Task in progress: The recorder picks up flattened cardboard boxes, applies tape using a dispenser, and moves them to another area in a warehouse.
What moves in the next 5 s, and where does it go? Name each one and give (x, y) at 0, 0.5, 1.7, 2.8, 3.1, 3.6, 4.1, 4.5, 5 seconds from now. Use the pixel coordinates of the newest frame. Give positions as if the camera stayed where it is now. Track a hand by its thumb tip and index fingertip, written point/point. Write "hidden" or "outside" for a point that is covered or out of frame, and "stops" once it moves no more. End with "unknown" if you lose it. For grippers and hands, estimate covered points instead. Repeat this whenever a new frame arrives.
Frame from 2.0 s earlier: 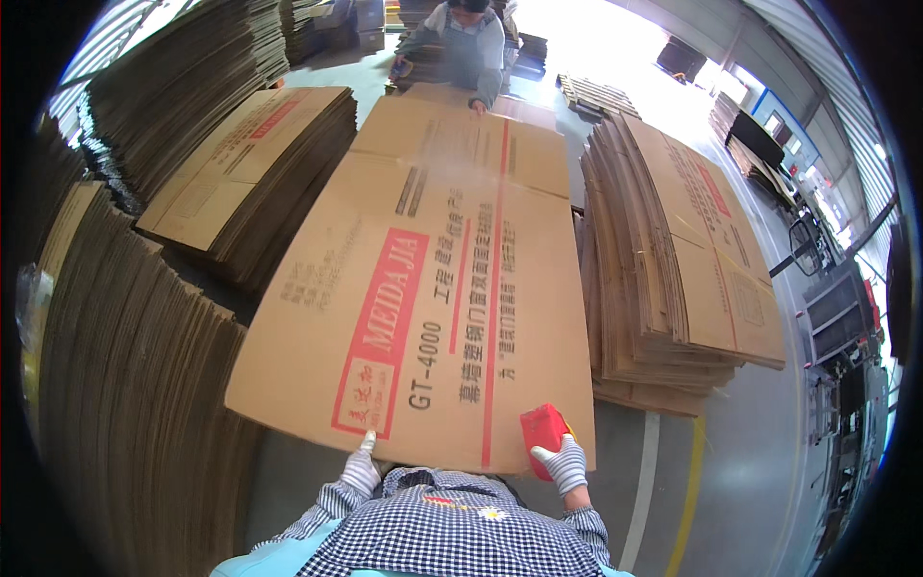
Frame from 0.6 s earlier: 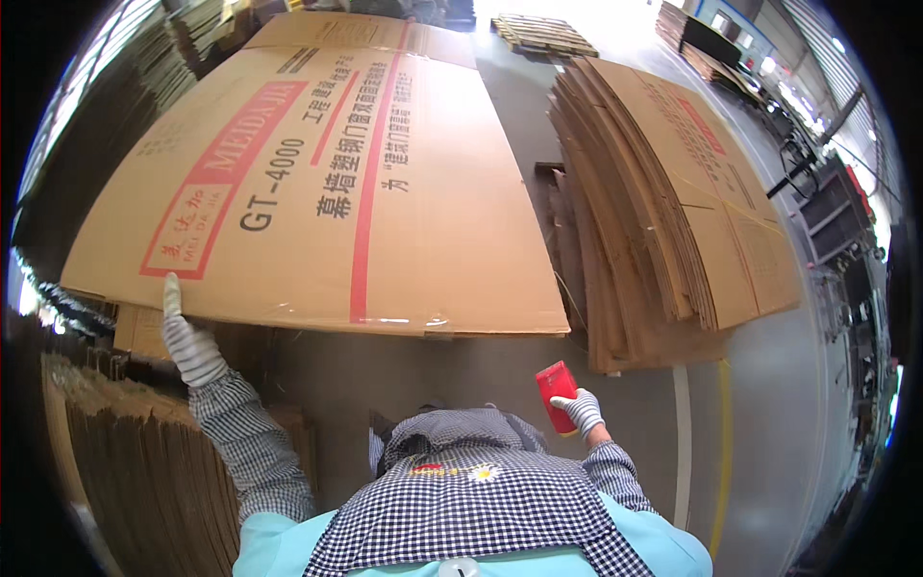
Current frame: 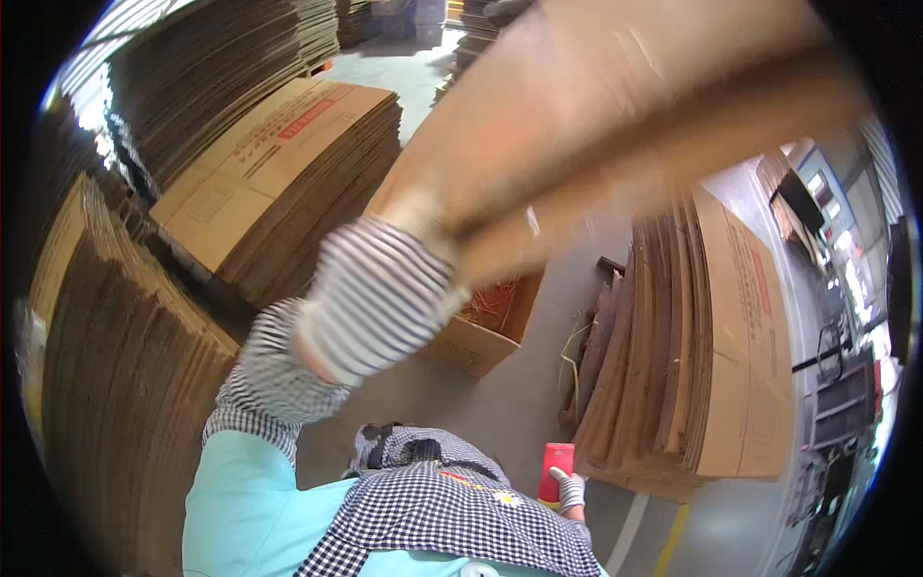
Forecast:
red tape dispenser with yellow roll: (555, 470) (562, 492) (520, 296) (531, 288) (516, 280) (510, 265) (572, 295) (594, 284) (528, 280)
flattened MEIDA JIA cardboard box: (606, 108) (504, 252) (478, 261) stops
left hand: (456, 238)/(446, 195) (465, 371)/(471, 351) (477, 272)/(487, 285) (509, 274)/(506, 272) (494, 260)/(492, 261) (427, 233)/(415, 236) (437, 239)/(443, 243) (420, 238)/(422, 242) (488, 257)/(520, 272)
right hand: (552, 475)/(556, 474) (558, 488)/(561, 490) (518, 322)/(526, 293) (531, 310)/(534, 290) (520, 296)/(524, 279) (505, 259)/(516, 265) (566, 288)/(575, 295) (574, 300)/(582, 296) (532, 275)/(536, 283)

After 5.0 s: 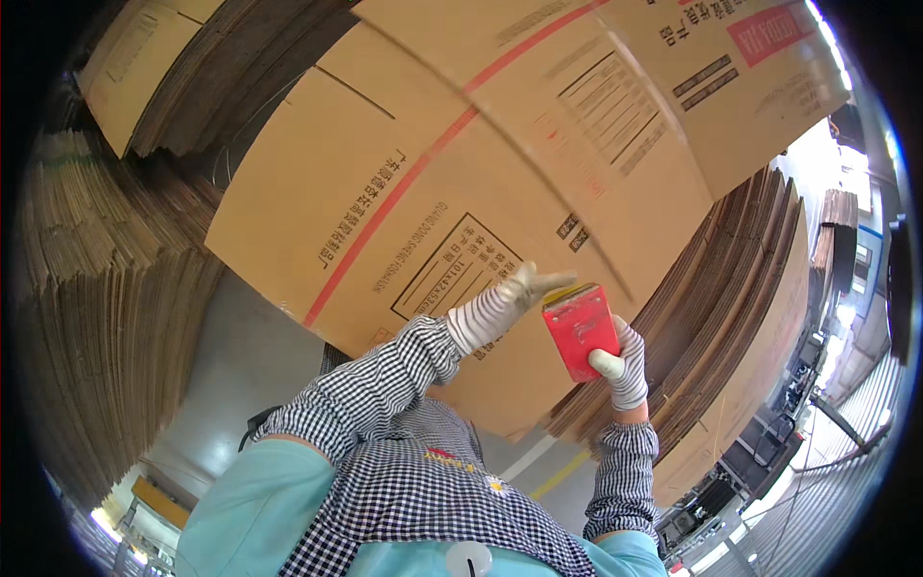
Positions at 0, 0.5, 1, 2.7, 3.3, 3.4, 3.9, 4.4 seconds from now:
red tape dispenser with yellow roll: (580, 330) (534, 291) (545, 246) (541, 503) (528, 511) (536, 501) (446, 402) (200, 268)
flattened MEIDA JIA cardboard box: (512, 180) (512, 180) (512, 180) (550, 210) (527, 214) (453, 185) hidden outside
left hand: (529, 258)/(574, 284) (513, 226)/(533, 251) (371, 95)/(354, 87) (364, 300)/(370, 285) (452, 327)/(450, 317) (436, 312)/(434, 301) (142, 153)/(154, 143) (142, 103)/(148, 108)
right hand: (592, 353)/(589, 323) (543, 308)/(551, 281) (543, 240)/(562, 245) (560, 513)/(554, 489) (548, 525)/(547, 485) (556, 521)/(552, 476) (458, 443)/(472, 348) (164, 263)/(266, 220)

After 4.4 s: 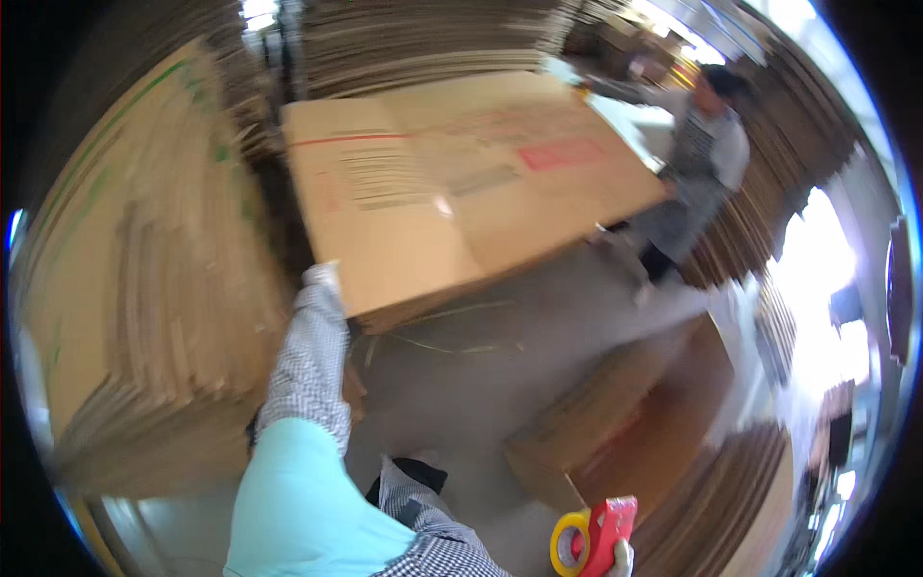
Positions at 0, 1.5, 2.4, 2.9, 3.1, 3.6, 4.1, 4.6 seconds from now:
red tape dispenser with yellow roll: (593, 538) outside outside outside outside outside outside outside
flattened MEIDA JIA cardboard box: (461, 180) (487, 257) stops
flattened MEIDA JIA cardboard box: (772, 527) (775, 571) outside hidden hidden (663, 575) (634, 503) (612, 509)
left hand: (394, 269)/(392, 275) outside (626, 576)/(620, 572) outside outside outside (524, 557)/(520, 562) outside
right hand: (631, 545)/(622, 528) outside outside unknown

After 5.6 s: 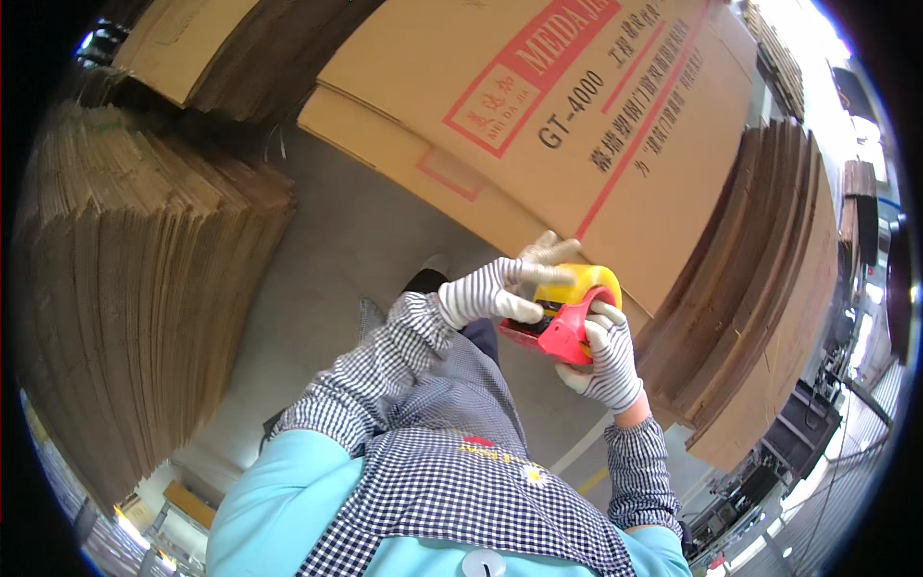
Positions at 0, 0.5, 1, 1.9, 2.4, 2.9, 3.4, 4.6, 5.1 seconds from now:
red tape dispenser with yellow roll: (568, 313) (518, 275) (596, 329) (604, 385) (635, 411) (619, 387) (555, 355) (503, 356) (588, 347)
flattened MEIDA JIA cardboard box: (562, 115) (562, 115) (562, 115) (562, 115) (562, 115) (577, 114) (524, 159) (530, 165) (532, 154)
left hand: (540, 312)/(569, 285) (390, 165)/(373, 155) (384, 159)/(380, 168) (402, 145)/(366, 152) (598, 348)/(595, 340) (500, 179)/(493, 187) (484, 309)/(515, 310) (338, 211)/(344, 218) (337, 213)/(347, 214)
right hand: (564, 364)/(579, 329) (519, 287)/(546, 278) (586, 329)/(609, 334) (595, 394)/(616, 390) (642, 417)/(637, 410) (638, 402)/(626, 377) (563, 378)/(563, 350) (505, 380)/(529, 362) (570, 373)/(586, 359)

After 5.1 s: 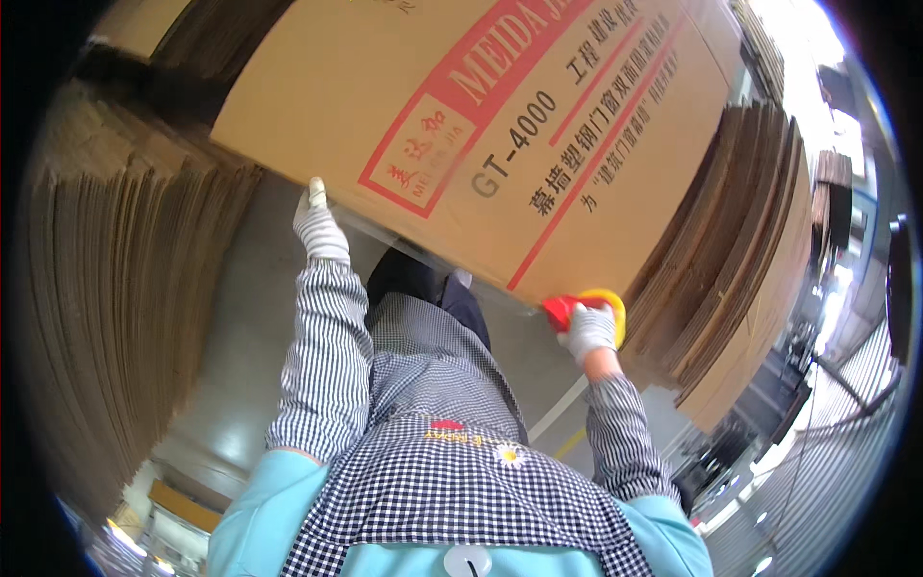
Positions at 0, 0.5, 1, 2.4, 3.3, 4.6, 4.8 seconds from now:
red tape dispenser with yellow roll: (583, 313) (597, 270) (584, 268) (619, 372) (560, 455) (524, 457) (522, 455)
flattened MEIDA JIA cardboard box: (519, 115) (537, 102) (537, 102) (550, 66) (514, 206) (523, 197) (516, 195)
left hand: (316, 176)/(326, 177) (449, 197)/(401, 182) (525, 273)/(518, 264) (384, 180)/(404, 177) (359, 426)/(378, 409) (369, 416)/(390, 409) (365, 414)/(386, 407)
right hand: (566, 339)/(581, 325) (576, 280)/(598, 275) (559, 284)/(589, 274) (614, 377)/(616, 361) (542, 465)/(564, 459) (499, 468)/(530, 461) (498, 467)/(527, 460)

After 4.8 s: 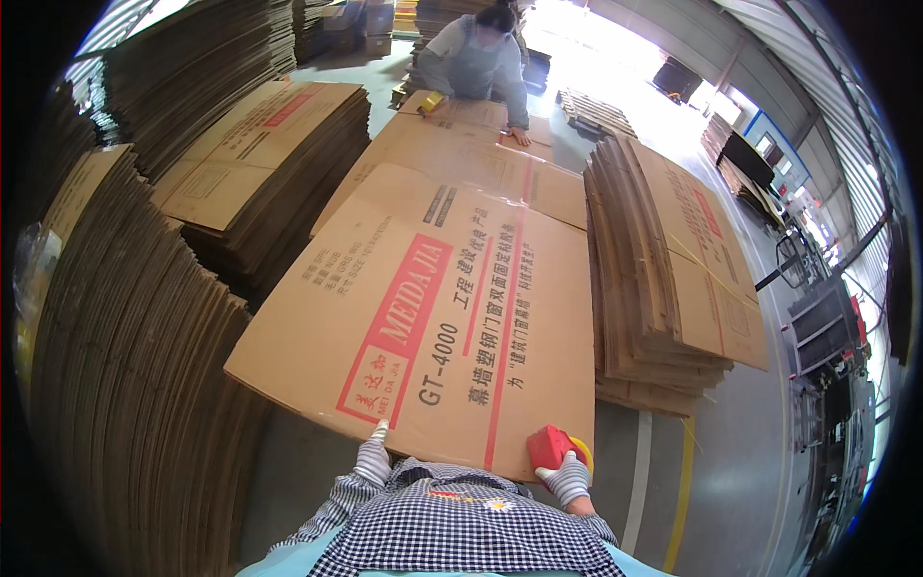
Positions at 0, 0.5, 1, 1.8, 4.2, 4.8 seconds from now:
red tape dispenser with yellow roll: (554, 450) (559, 441) (544, 352) (562, 354) (549, 402) (568, 387)
flattened MEIDA JIA cardboard box: (447, 288) (445, 282) (424, 201) (455, 190) (425, 171) (476, 130)
left hand: (380, 421)/(400, 428) (382, 424)/(396, 428) (379, 293)/(382, 297) (439, 267)/(430, 266) (368, 229)/(364, 228) (420, 177)/(420, 162)
right hand: (537, 472)/(566, 458) (542, 463)/(570, 452) (537, 370)/(551, 358) (552, 365)/(569, 360) (539, 410)/(557, 409) (576, 377)/(571, 380)

